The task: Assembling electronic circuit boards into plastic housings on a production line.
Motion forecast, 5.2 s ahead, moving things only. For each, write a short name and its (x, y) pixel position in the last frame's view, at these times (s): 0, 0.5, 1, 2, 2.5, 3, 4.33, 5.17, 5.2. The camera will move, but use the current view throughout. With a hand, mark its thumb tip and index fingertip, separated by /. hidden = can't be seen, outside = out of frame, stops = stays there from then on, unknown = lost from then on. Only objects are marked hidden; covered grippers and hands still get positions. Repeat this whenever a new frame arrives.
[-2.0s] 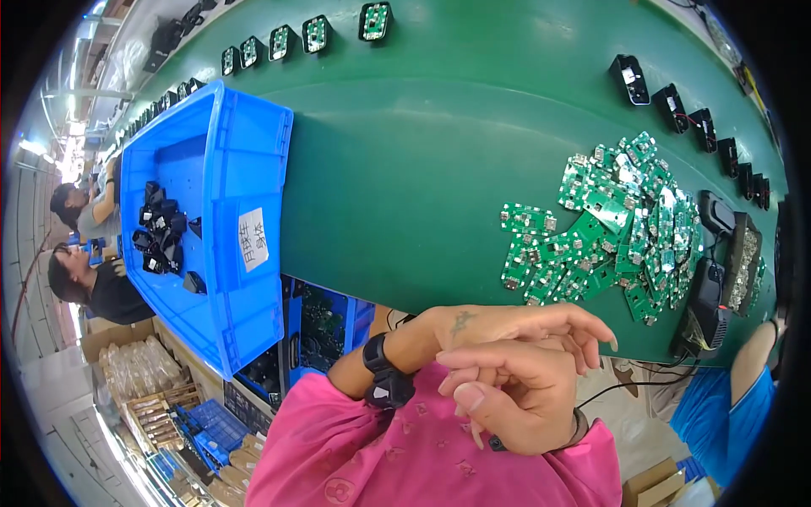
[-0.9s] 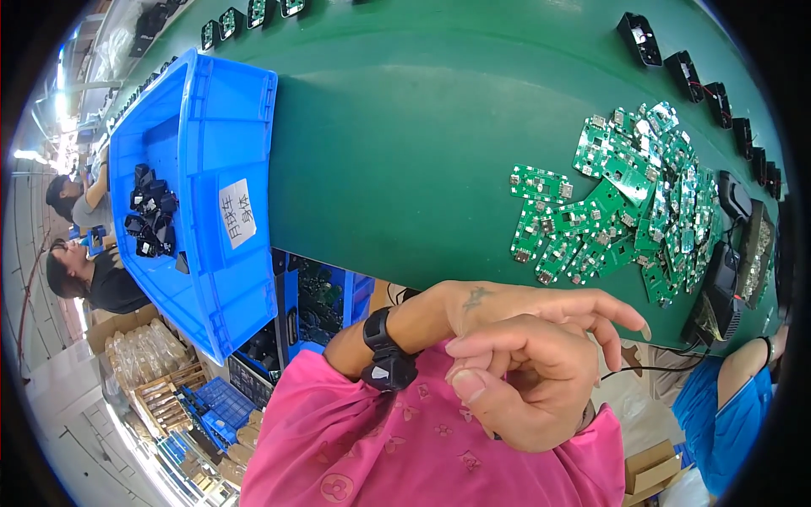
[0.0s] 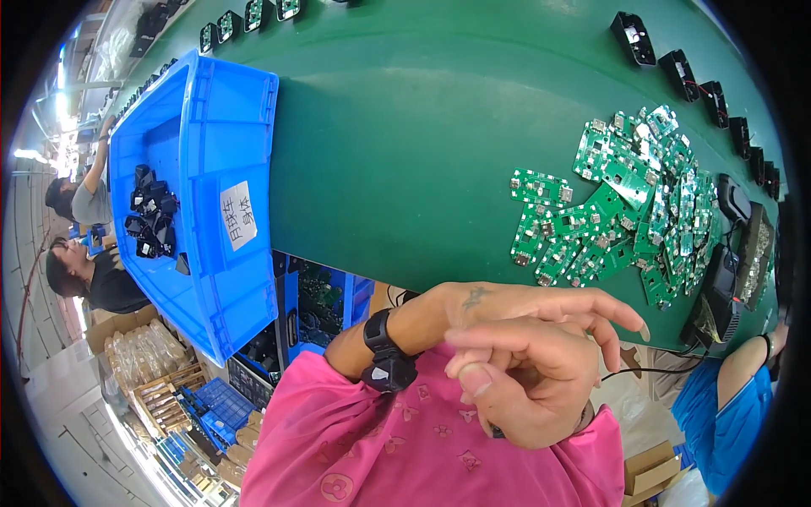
black plastic housing: (634, 39) (634, 39) (634, 39) (645, 86) (546, 203) (443, 192) (474, 211) (486, 202) (488, 199)
green circuit board: (527, 238) (527, 238) (527, 238) (527, 238) (525, 247) (524, 256) (532, 246) (489, 223) (491, 217)
left hand: (541, 409)/(639, 324) (573, 363)/(558, 285) (560, 271)/(559, 218) (633, 128)/(634, 45) (538, 271)/(572, 198) (431, 184)/(461, 203) (482, 226)/(500, 213) (511, 248)/(496, 172) (503, 237)/(497, 173)
right hand: (472, 369)/(461, 326) (505, 370)/(521, 297) (557, 309)/(556, 264) (649, 235)/(654, 217) (559, 232)/(564, 216) (498, 308)/(518, 266) (550, 243)/(567, 224) (507, 215)/(522, 224) (510, 215)/(524, 224)

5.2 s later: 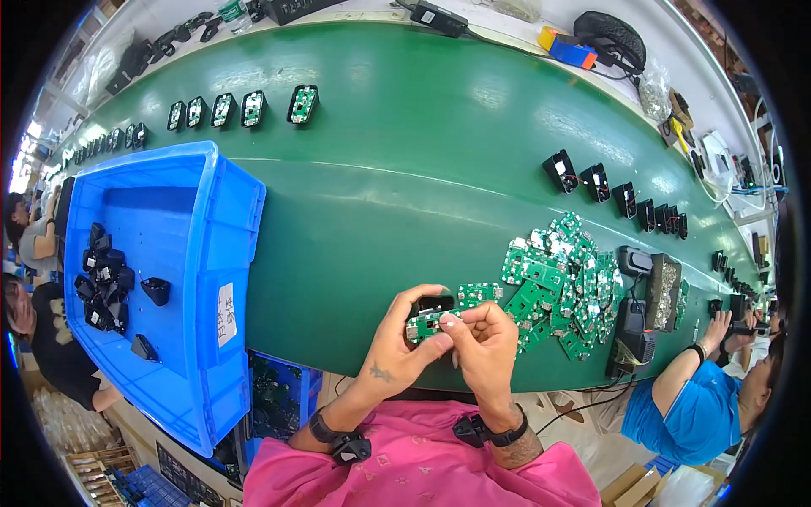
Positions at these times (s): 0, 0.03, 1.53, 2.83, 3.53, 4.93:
black plastic housing: (431, 312) (432, 309) (448, 317) (452, 320) (459, 317) (466, 325)
green circuit board: (431, 326) (432, 321) (441, 330) (458, 329) (454, 338) (464, 324)
left hand: (452, 342)/(434, 288) (446, 335)/(435, 288) (439, 337)/(441, 292) (443, 343)/(451, 299) (462, 347)/(459, 292) (452, 316)/(453, 292)
right hand: (446, 319)/(456, 323) (447, 318)/(457, 323) (451, 336)/(447, 324) (462, 344)/(464, 344) (456, 348)/(464, 339) (468, 324)/(478, 300)

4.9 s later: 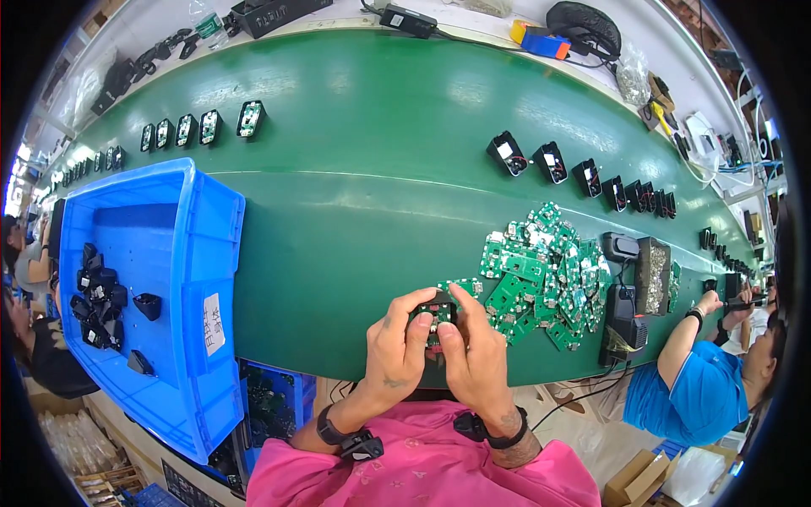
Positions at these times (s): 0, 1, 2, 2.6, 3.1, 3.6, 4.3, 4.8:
black plastic housing: (436, 322) (454, 357) (334, 110) (334, 114) (319, 109) stops
green circuit board: (436, 322) hidden (336, 110) (334, 115) (324, 109) stops
left hand: (427, 314)/(427, 291) (436, 343)/(454, 311) (330, 100)/(330, 95) (330, 101)/(324, 82) (468, 351)/(526, 259) (508, 350)/(552, 289) (494, 357)/(554, 302) (507, 399)/(550, 326)
right hand: (445, 322)/(453, 296) (457, 344)/(464, 312) (395, 372)/(402, 374) (393, 372)/(400, 372) (434, 373)/(415, 329) (427, 378)/(415, 350) (430, 381)/(417, 352) (511, 360)/(437, 354)

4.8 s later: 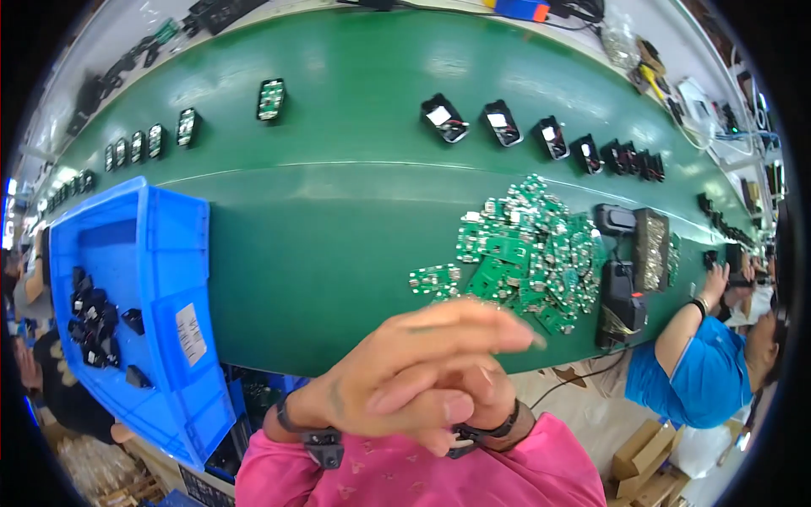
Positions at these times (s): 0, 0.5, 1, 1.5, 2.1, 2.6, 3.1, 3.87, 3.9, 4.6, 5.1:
black plastic housing: (445, 118) (445, 118) (445, 118) (441, 117) (348, 309) (349, 292) (398, 294) (403, 288) (403, 289) (412, 291) (417, 288)
green circuit board: (435, 279) (435, 279) (435, 279) (435, 279) (434, 290) (434, 303) (416, 302) (419, 295) (419, 296) (423, 301) (423, 305)
left hand: (465, 420)/(519, 333) (494, 406)/(514, 393) (434, 255)/(433, 207) (454, 140)/(434, 94) (353, 280)/(392, 275) (382, 292)/(396, 275) (425, 318)/(411, 251) (408, 314)/(399, 251) (408, 315)/(400, 251) (407, 322)/(405, 250) (416, 325)/(412, 249)
right hand: (469, 375)/(383, 369) (478, 402)/(391, 402) (502, 364)/(414, 368) (496, 320)/(492, 301) (455, 285)/(443, 254) (466, 273)/(465, 268) (435, 292)/(438, 294) (427, 319)/(422, 299) (424, 320)/(418, 304) (439, 317)/(442, 314) (442, 325)/(444, 320)

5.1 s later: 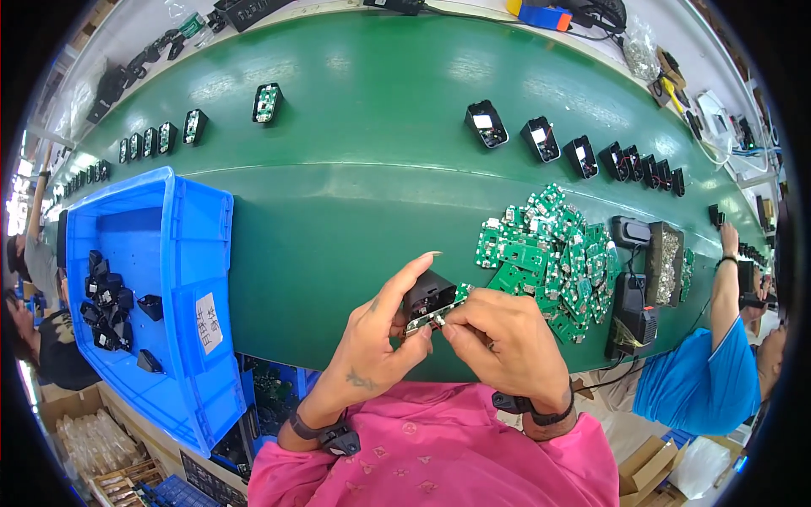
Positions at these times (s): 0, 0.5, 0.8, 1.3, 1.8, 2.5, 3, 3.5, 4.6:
black plastic housing: (428, 297) (426, 304) (411, 293) (400, 277) (401, 282) (430, 276) (439, 271) (412, 240) (315, 96)
green circuit board: (433, 313) (431, 317) (417, 299) (404, 294) (410, 303) (430, 281) (439, 269) (410, 237) (315, 94)
left hand: (425, 332)/(425, 256) (419, 332)/(432, 266) (412, 312)/(403, 256) (407, 306)/(390, 250) (407, 293)/(391, 245) (418, 303)/(421, 254) (426, 277)/(429, 247) (402, 234)/(406, 217) (416, 137)/(376, 74)
right hand: (450, 334)/(454, 328) (449, 328)/(454, 326) (419, 324)/(429, 324) (404, 308)/(411, 300) (420, 309)/(422, 311) (439, 296)/(452, 314) (447, 280)/(452, 242) (437, 254)/(442, 224) (429, 345)/(432, 339)

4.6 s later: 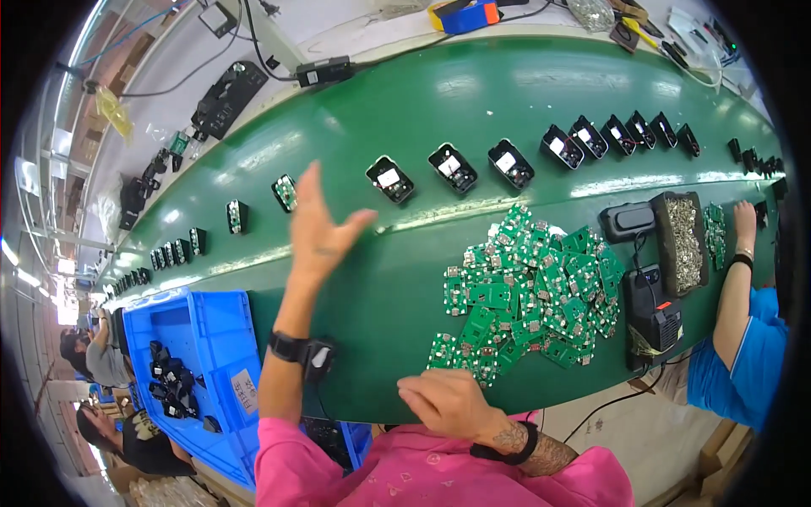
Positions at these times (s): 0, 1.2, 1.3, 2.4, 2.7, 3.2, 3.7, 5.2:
black plastic housing: (389, 180) (366, 368) (375, 365) (405, 352) (407, 344) (408, 349) (405, 351) (410, 361)
green circuit board: (442, 354) (437, 361) (440, 361) (416, 360) (413, 353) (415, 358) (417, 363) (423, 369)
left hand: (360, 209)/(306, 166) (353, 358)/(380, 347) (366, 356)/(390, 342) (412, 375)/(398, 316) (405, 367)/(397, 320) (411, 371)/(399, 323) (409, 377)/(393, 328) (410, 380)/(411, 335)
right hand: (403, 395)/(405, 390) (433, 371)/(446, 345) (442, 368)/(452, 342) (426, 359)/(438, 350) (434, 358)/(440, 350) (420, 370)/(421, 369) (430, 375)/(433, 374) (437, 379)/(442, 378)

